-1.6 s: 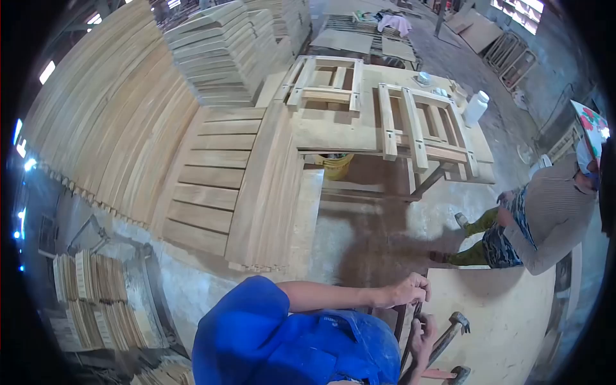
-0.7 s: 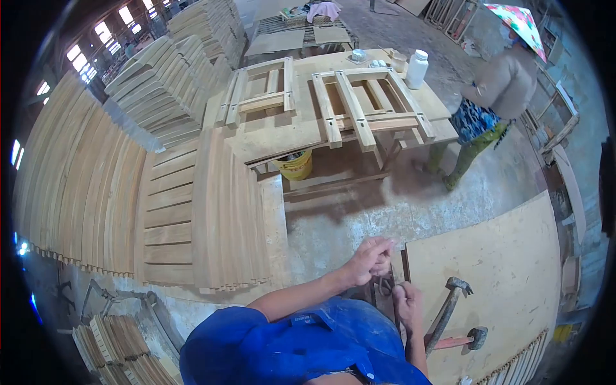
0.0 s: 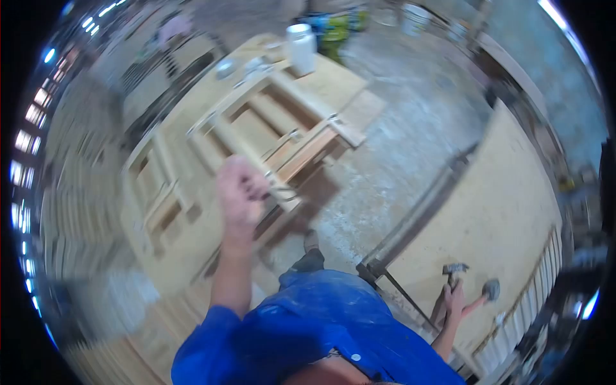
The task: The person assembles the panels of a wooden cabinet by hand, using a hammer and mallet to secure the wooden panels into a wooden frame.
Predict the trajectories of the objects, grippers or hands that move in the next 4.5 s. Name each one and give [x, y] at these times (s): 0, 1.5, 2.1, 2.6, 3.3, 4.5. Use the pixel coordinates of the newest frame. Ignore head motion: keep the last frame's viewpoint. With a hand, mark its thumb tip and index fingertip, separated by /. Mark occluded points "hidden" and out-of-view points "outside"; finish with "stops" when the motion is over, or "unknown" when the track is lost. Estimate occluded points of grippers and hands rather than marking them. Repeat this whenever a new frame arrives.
claw hammer with wooden handle: [449, 291] [469, 46] outside outside [251, 0] [229, 19]
S-shaped metal hook: [274, 193] [427, 41] outside outside [234, 38] [226, 39]
left hand: [233, 158]/[241, 182] [406, 21]/[412, 25] outside [332, 0]/[329, 2] [229, 36]/[233, 40] [230, 36]/[230, 39]
right hand: [447, 286]/[456, 283] [456, 52]/[458, 54] outside outside [256, 7]/[258, 8] [234, 21]/[236, 23]

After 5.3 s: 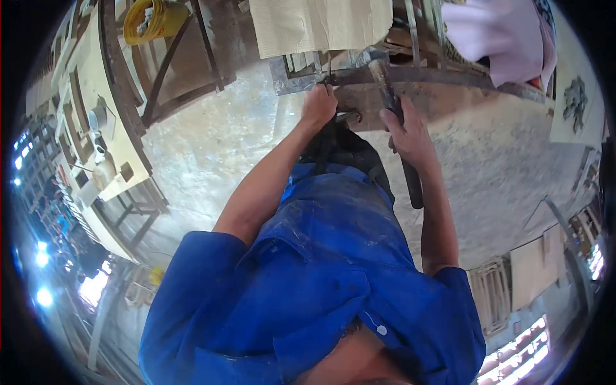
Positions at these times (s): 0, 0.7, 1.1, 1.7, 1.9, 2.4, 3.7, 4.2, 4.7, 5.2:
claw hammer with wooden handle: [395, 116] [371, 23] [375, 26] [369, 55] [380, 60] [393, 81] [492, 113] [471, 122] [463, 140] [471, 175]
S-shaped metal hook: [329, 75] [329, 75] [330, 76] [328, 77] [327, 74] [293, 85] [408, 79] [438, 95] [398, 128] [416, 149]
left hand: [331, 87]/[326, 94] [332, 91]/[331, 100] [331, 89]/[329, 100] [329, 93]/[325, 99] [326, 94]/[322, 100] [281, 105]/[282, 107] [403, 86]/[406, 105] [431, 103]/[438, 128] [408, 132]/[407, 160] [408, 171]/[401, 200]
right hand: [386, 111]/[394, 112] [355, 14]/[361, 22] [359, 19]/[367, 29] [360, 55]/[368, 60] [374, 61]/[380, 65] [387, 82]/[387, 84] [477, 115]/[479, 102] [459, 142]/[461, 113] [465, 161]/[467, 134] [485, 183]/[492, 173]

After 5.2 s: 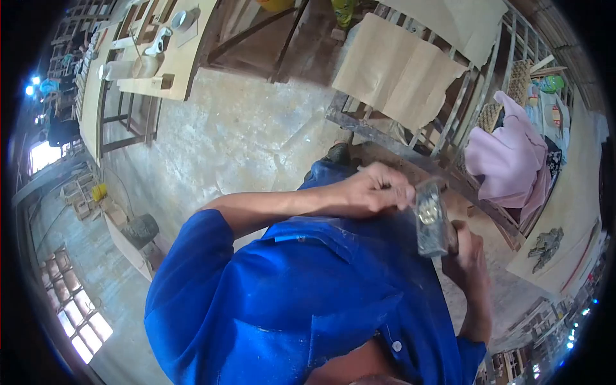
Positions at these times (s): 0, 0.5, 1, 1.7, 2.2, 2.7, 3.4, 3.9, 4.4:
claw hammer with wooden handle: [438, 231] [441, 231] [425, 254] [421, 284] [422, 266] [436, 206] [434, 223] [427, 201] [429, 190]
S-shaped metal hook: [420, 189] [435, 178] [427, 203] [430, 209] [437, 184] [417, 163] [418, 178] [423, 90] [387, 34]
left hand: [411, 197]/[396, 216] [428, 180]/[413, 206] [427, 196]/[414, 229] [432, 204]/[391, 236] [449, 180]/[406, 226] [423, 142]/[413, 181] [422, 175]/[386, 195] [421, 90]/[412, 120] [364, 17]/[394, 53]
right hand: [445, 240]/[452, 235] [440, 261]/[446, 257] [455, 279]/[461, 273] [473, 296]/[483, 275] [488, 285]/[498, 265] [432, 251]/[438, 239] [466, 258]/[473, 244] [457, 231]/[461, 223] [418, 219]/[426, 214]

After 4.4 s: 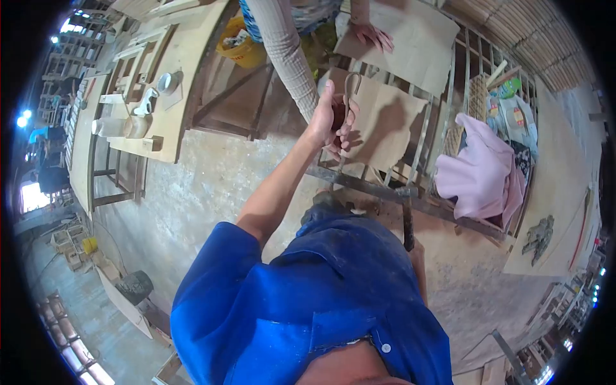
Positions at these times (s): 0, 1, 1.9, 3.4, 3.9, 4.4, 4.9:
claw hammer with wooden handle: [407, 221] [411, 219] [411, 221] [392, 217] [407, 230] [396, 295] [405, 236]
S-shaped metal hook: [346, 94] [308, 56] [295, 59] [343, 195] [357, 209] [367, 256] [376, 192]
left hand: [326, 82]/[355, 110] [273, 49]/[322, 62] [256, 85]/[313, 74] [345, 207]/[349, 215] [359, 206]/[335, 238] [361, 254]/[308, 276] [382, 204]/[336, 243]
right hand: [401, 249]/[408, 243] [401, 243]/[404, 242] [398, 244]/[400, 243] [382, 237]/[394, 218] [409, 248]/[418, 229] [436, 303]/[436, 289] [440, 260]/[443, 243]

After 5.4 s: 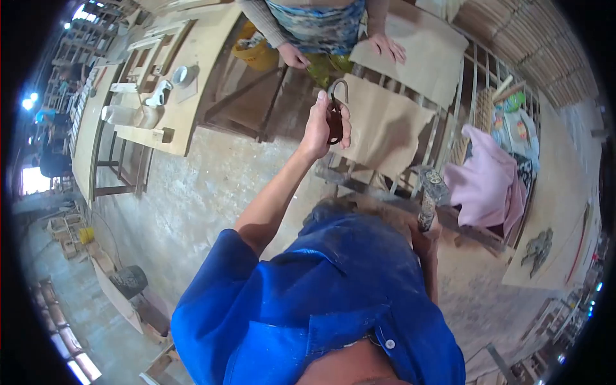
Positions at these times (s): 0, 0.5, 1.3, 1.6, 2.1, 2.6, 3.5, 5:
claw hammer with wooden handle: [428, 207] [398, 221] [393, 215] [392, 216] [391, 216] [388, 213] [393, 225] [409, 211]
S-shaped metal hook: [335, 100] [307, 71] [282, 31] [282, 31] [282, 31] [282, 31] [361, 180] [366, 192]
left hand: [320, 91]/[346, 118] [280, 60]/[324, 82] [273, 82]/[321, 87] [300, 117]/[333, 130] [314, 118]/[333, 127] [331, 142]/[342, 131] [361, 176]/[347, 165] [362, 193]/[349, 201]
right hand: [411, 221]/[418, 213] [395, 239]/[402, 234] [393, 236]/[399, 231] [393, 236]/[398, 232] [391, 239]/[397, 234] [390, 241]/[396, 235] [384, 240]/[393, 236] [399, 220]/[405, 217]

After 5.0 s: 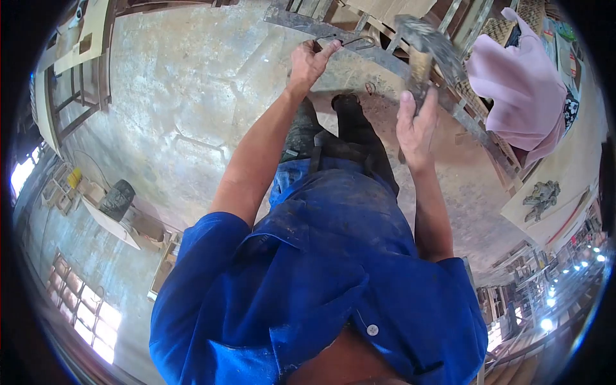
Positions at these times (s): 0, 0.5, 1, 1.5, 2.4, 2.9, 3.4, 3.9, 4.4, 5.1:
claw hammer with wooden handle: [419, 82] [402, 87] [377, 82] [378, 81] [379, 86] [386, 133] [305, 85] outside hidden hidden
S-shaped metal hook: [346, 42] [337, 44] [327, 43] [327, 43] [327, 45] [214, 56] [83, 31] [79, 25] [83, 19] [88, 19]
left hand: [340, 45]/[321, 57] [339, 44]/[322, 59] [331, 47]/[316, 61] [334, 47]/[319, 62] [334, 44]/[322, 58] [208, 51]/[226, 64] [80, 38]/[87, 34] [86, 53]/[84, 58] [95, 8]/[79, 23] [102, 5]/[81, 19]
right hand: [400, 92]/[410, 90] [385, 95]/[399, 94] [368, 86]/[384, 84] [369, 81]/[382, 79] [378, 88]/[394, 85] [382, 123]/[380, 131] [295, 89]/[309, 94] outside [76, 20]/[89, 7] unknown

